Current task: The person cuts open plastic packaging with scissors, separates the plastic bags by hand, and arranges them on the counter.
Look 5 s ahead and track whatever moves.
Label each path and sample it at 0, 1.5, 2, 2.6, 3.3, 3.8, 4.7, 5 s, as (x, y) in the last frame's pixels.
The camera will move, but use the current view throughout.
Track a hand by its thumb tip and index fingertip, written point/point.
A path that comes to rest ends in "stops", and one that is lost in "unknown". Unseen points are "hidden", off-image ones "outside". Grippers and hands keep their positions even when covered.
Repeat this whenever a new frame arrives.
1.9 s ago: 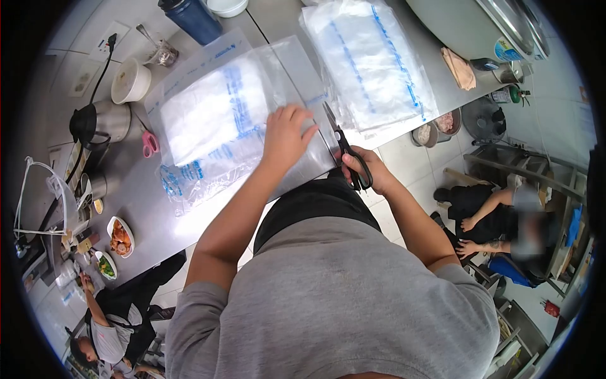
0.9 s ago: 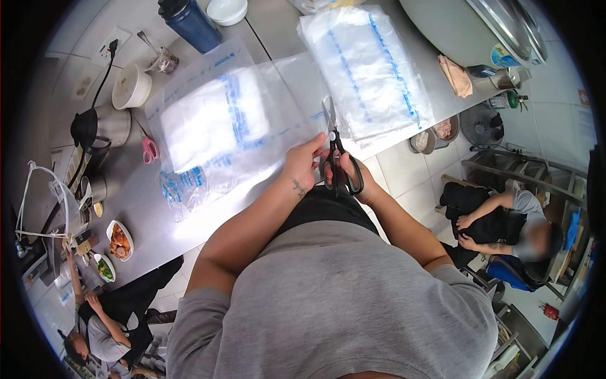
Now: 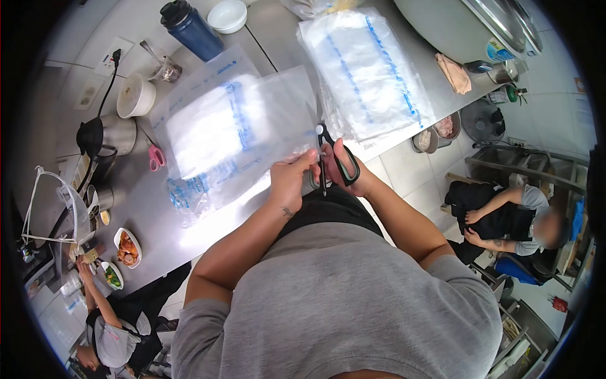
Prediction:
black-handled kitchen scissors: (324, 140) (397, 118) (391, 166) (379, 159) (379, 154) (378, 154) (379, 147) (380, 135)
clear plastic bag: (270, 128) (296, 119) (290, 127) (298, 132) (300, 127) (306, 132) (316, 126) (331, 118)
left hand: (316, 151)/(319, 157) (290, 167)/(280, 155) (333, 152)/(329, 150) (335, 150)/(331, 148) (337, 141)/(334, 140) (343, 144)/(369, 149) (356, 137)/(358, 145) (367, 143)/(367, 151)
right hand: (342, 140)/(310, 158) (402, 132)/(385, 127) (401, 176)/(386, 178) (396, 161)/(375, 178) (396, 151)/(374, 173) (391, 158)/(375, 171) (397, 149)/(373, 167) (397, 139)/(373, 153)

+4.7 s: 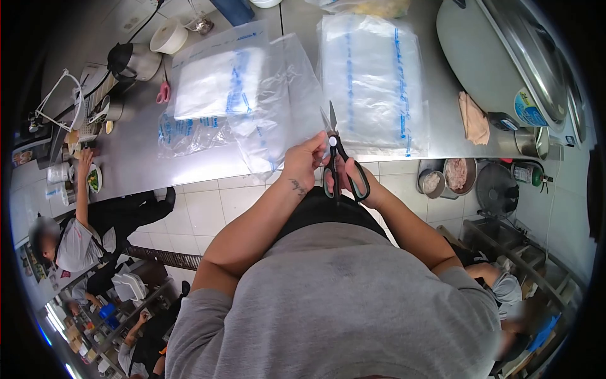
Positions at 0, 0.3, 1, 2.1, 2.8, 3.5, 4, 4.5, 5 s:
black-handled kitchen scissors: (335, 150) (345, 140) (410, 54) (449, 118) (432, 119) (448, 114) (451, 128) (442, 130) (410, 113)
clear plastic bag: (285, 109) (301, 107) (359, 97) (375, 98) (376, 99) (371, 103) (372, 111) (388, 114) (393, 119)
left hand: (322, 134)/(321, 143) (330, 144)/(328, 152) (384, 166)/(381, 167) (332, 112)/(331, 100) (345, 125)/(345, 115) (326, 136)/(320, 116) (318, 163)/(321, 154) (416, 150)/(411, 160) (399, 159)/(396, 161)
right hand: (350, 158)/(325, 168) (358, 149)/(333, 156) (398, 60)/(402, 54) (437, 129)/(451, 125) (428, 133)/(437, 123) (433, 126)/(446, 119) (445, 147)/(437, 129) (444, 152)/(441, 126) (416, 137)/(410, 109)

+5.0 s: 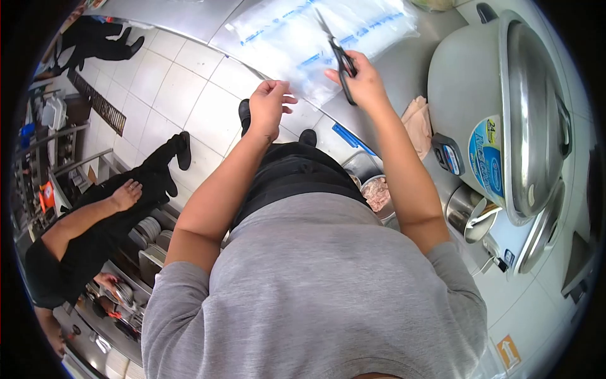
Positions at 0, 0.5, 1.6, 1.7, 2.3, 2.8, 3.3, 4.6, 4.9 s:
black-handled kitchen scissors: (338, 54) (330, 126) (313, 105) (310, 102) (306, 99) (300, 91) (291, 85) (301, 105) (294, 96)
left hand: (290, 83)/(289, 87) (298, 94)/(293, 91) (302, 101)/(283, 88) (303, 99)/(285, 90) (278, 78)/(280, 85) (273, 74)/(274, 84) (265, 68)/(268, 77) (260, 78)/(263, 84) (262, 78)/(264, 84)
right hand: (323, 74)/(345, 57) (333, 137)/(326, 141) (324, 108)/(313, 122) (320, 107)/(310, 119) (312, 107)/(309, 115) (302, 99)/(306, 108) (295, 93)/(299, 103) (302, 112)/(306, 119) (296, 103)/(300, 112)

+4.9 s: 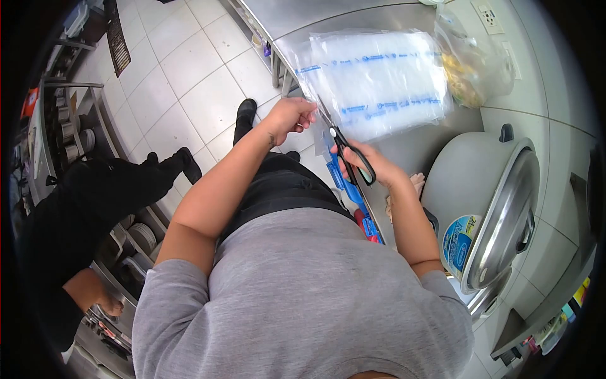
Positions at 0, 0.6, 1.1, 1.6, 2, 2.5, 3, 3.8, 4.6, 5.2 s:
black-handled kitchen scissors: (339, 139) (329, 123) (326, 112) (322, 97) (315, 82) (313, 80) (309, 74) (393, 93) (381, 148) (414, 148)
clear plastic bag: (363, 88) (361, 87) (364, 86) (366, 85) (363, 83) (365, 82) (366, 83) (378, 67) (371, 80) (372, 78)
thin clear plastic strip: hidden hidden hidden hidden (321, 136) (315, 129) (311, 121) (374, 21) (377, 11) (379, 4)
left hand: (314, 106)/(313, 113) (310, 92)/(308, 99) (316, 104)/(315, 111) (316, 107)/(315, 114) (313, 104)/(312, 111) (306, 103)/(306, 109) (303, 105)/(304, 109) outside (323, 69)/(332, 72) (366, 45)/(368, 29)
right hand: (341, 149)/(334, 154) (328, 139)/(326, 138) (328, 121)/(318, 124) (322, 110)/(320, 113) (313, 93)/(314, 95) (312, 90)/(313, 100) (302, 81)/(306, 86) (370, 98)/(384, 101) (356, 144)/(375, 167) (394, 146)/(407, 163)

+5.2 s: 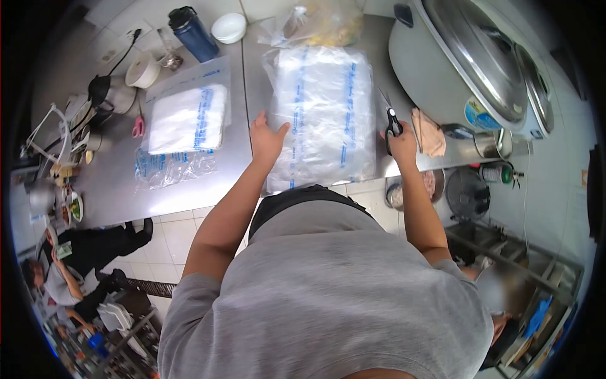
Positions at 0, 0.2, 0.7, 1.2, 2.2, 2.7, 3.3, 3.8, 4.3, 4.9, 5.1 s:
black-handled kitchen scissors: (391, 117) (388, 111) (394, 108) (399, 110) (400, 101) (400, 101) (400, 101) (400, 101) (400, 101) (400, 107) (399, 106)
clear plastic bag: (320, 131) (324, 125) (324, 127) (324, 127) (319, 134) (320, 129) (323, 117) (326, 122) (328, 116) (326, 127) (315, 116)
left hand: (287, 124)/(270, 114) (292, 137)/(279, 133) (253, 86)/(235, 82) (318, 143)/(303, 116) (281, 109)/(263, 98) (284, 93)/(275, 85) (289, 111)/(278, 93) (298, 128)/(279, 124) (300, 127)/(292, 126) (291, 143)/(270, 127) (274, 160)/(256, 143)
right hand: (382, 133)/(399, 124) (382, 126)/(397, 115) (395, 125)/(408, 111) (394, 126)/(409, 109) (326, 93)/(329, 74) (319, 73)/(317, 68) (310, 59)/(307, 52) (360, 102)/(371, 96) (362, 101)/(361, 93) (389, 125)/(395, 111) (392, 120)/(399, 107)

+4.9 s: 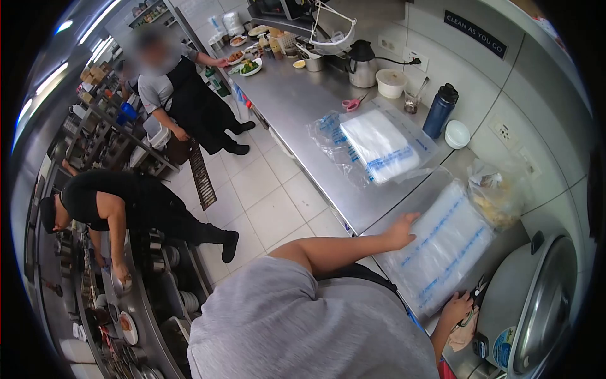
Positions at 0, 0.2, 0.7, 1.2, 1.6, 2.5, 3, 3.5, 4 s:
black-handled kitchen scissors: (474, 295) (473, 294) (477, 272) (379, 172) (368, 163) (432, 193) (449, 127) (458, 150) (439, 177)
clear plastic bag: (435, 254) (438, 242) stops
clear plastic bag with blue print: (388, 141) (388, 141) (388, 141) (388, 141) (388, 141) (392, 145) (402, 167) (376, 149) (385, 151)
left hand: (413, 237)/(416, 215) (394, 232)/(400, 212) (384, 195)/(389, 181) (382, 172)/(385, 184) (376, 168)/(375, 181) (380, 155)/(381, 154) (407, 135)/(408, 134) (353, 118)/(351, 119) (370, 187)/(383, 169)
right hand: (457, 297)/(470, 294) (460, 298)/(472, 295) (462, 284)/(477, 278) (372, 187)/(389, 177) (354, 173)/(376, 169) (423, 203)/(436, 194) (437, 142)/(455, 125) (440, 169)/(457, 154) (420, 188)/(433, 180)

